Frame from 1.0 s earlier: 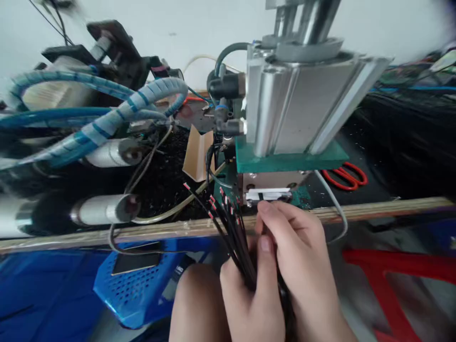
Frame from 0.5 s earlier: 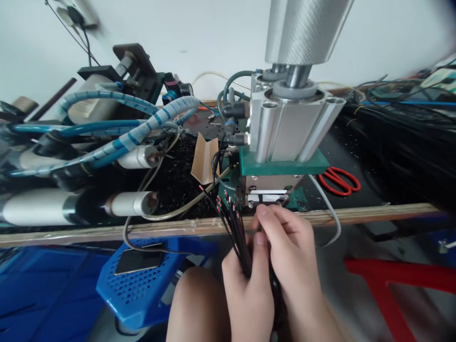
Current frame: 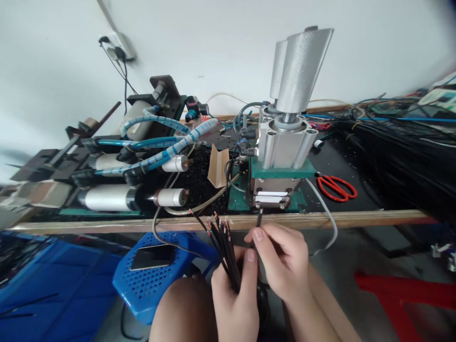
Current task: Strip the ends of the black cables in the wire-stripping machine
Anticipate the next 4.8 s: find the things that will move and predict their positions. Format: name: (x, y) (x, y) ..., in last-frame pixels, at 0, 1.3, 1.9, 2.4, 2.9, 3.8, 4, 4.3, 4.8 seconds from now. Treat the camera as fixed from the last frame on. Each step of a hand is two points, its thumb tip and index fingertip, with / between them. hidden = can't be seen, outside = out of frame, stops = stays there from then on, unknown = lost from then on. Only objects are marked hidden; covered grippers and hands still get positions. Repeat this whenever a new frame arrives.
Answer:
bundle of black cables: (231, 266) (207, 285) (215, 283) (233, 275) (242, 265) (253, 246) stops
left hand: (248, 250)/(249, 254) (228, 264)/(227, 253) (235, 264)/(239, 280) (253, 259)/(249, 257) (251, 253)/(248, 250) (272, 244)/(275, 232) (270, 242)/(275, 230) (273, 235)/(276, 231) (267, 233)/(270, 232)
right hand: (254, 227)/(248, 247) (233, 246)/(242, 277) (249, 250)/(259, 279) (240, 247)/(241, 262) (249, 226)/(247, 246) (266, 206)/(273, 232) stops

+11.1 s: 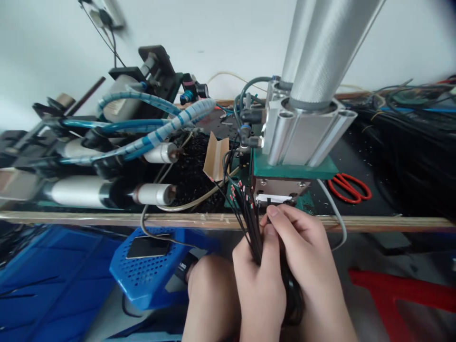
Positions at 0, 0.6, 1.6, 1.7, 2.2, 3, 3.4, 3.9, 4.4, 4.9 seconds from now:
bundle of black cables: (254, 241) (233, 278) (255, 246) (257, 245) (256, 243) (253, 241) (244, 259) (222, 295) (181, 317) (209, 292)
left hand: (271, 223)/(273, 223) (250, 255)/(258, 246) (272, 225)/(280, 228) (273, 224)/(274, 225) (264, 225)/(259, 226) (267, 225)/(267, 219) (257, 240)/(262, 234) (238, 269)/(252, 283) (206, 288)/(218, 300) (228, 275)/(239, 288)
right hand: (265, 204)/(263, 229) (248, 246)/(236, 262) (264, 204)/(262, 229) (266, 202)/(262, 229) (265, 200)/(263, 224) (264, 202)/(259, 222) (257, 222)/(248, 239) (254, 264)/(243, 257) (232, 287)/(222, 302) (235, 284)/(223, 274)

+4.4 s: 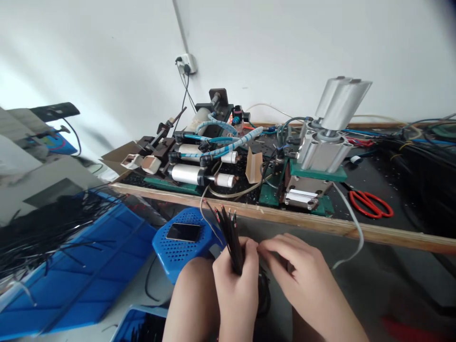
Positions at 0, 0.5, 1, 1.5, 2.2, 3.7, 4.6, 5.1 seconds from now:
bundle of black cables: (235, 254) (249, 250) (273, 246) (286, 238) (285, 230) (284, 234) (240, 252) (242, 252)
left hand: (252, 240)/(258, 252) (264, 240)/(270, 253) (282, 239)/(289, 254) (289, 231)/(299, 237) (294, 220)/(299, 218) (297, 222)/(302, 235) (256, 241)/(260, 252) (256, 242)/(261, 250)
right hand: (267, 248)/(259, 256) (272, 240)/(262, 235) (280, 219)/(278, 242) (293, 204)/(294, 228) (295, 199)/(294, 220) (293, 205)/(291, 226) (259, 234)/(280, 258) (272, 238)/(267, 248)

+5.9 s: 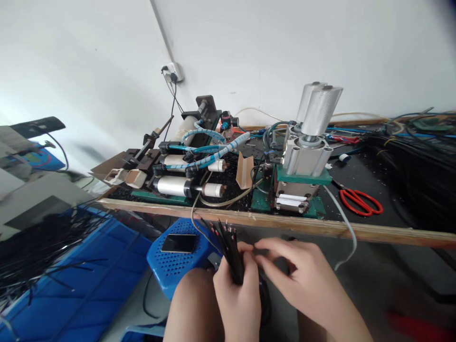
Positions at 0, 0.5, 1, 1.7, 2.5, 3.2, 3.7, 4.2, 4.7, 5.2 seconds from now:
bundle of black cables: (234, 260) (267, 276) (298, 296) (269, 259) (268, 246) (269, 243) (267, 242) (267, 244) (252, 249) (240, 259)
left hand: (249, 252)/(253, 254) (291, 281)/(295, 300) (321, 305)/(325, 332) (278, 248)/(271, 237) (278, 235)/(276, 232) (279, 233)/(276, 231) (277, 232)/(276, 230) (276, 230)/(275, 229) (270, 232)/(271, 241) (259, 242)/(263, 251)
right hand: (263, 252)/(254, 248) (272, 234)/(261, 250) (295, 252)/(288, 285) (285, 212)/(289, 240) (284, 205)/(285, 231) (285, 203)/(287, 228) (285, 203)/(284, 227) (284, 203)/(281, 227) (278, 218)/(272, 238) (268, 237)/(275, 273)

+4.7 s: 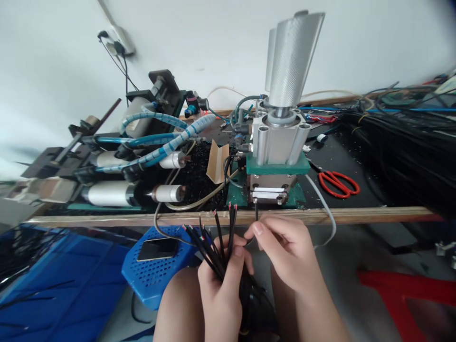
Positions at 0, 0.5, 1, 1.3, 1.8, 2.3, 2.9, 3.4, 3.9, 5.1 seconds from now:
bundle of black cables: (222, 264) (204, 284) (218, 275) (244, 258) (249, 247) (250, 246) (247, 245) (221, 259) (206, 274) (227, 267)
left hand: (244, 238)/(246, 247) (229, 256)/(236, 264) (239, 254)/(245, 253) (255, 240)/(262, 238) (258, 233)/(264, 227) (258, 231)/(262, 217) (257, 230)/(261, 223) (236, 238)/(239, 234) (220, 252)/(229, 245) (235, 271)/(245, 280)
right hand: (252, 220)/(247, 244) (238, 250)/(249, 292) (248, 230)/(249, 258) (258, 208)/(263, 237) (260, 201)/(269, 230) (260, 200)/(266, 228) (259, 201)/(258, 228) (248, 234)/(260, 260) (234, 261)/(254, 290) unknown

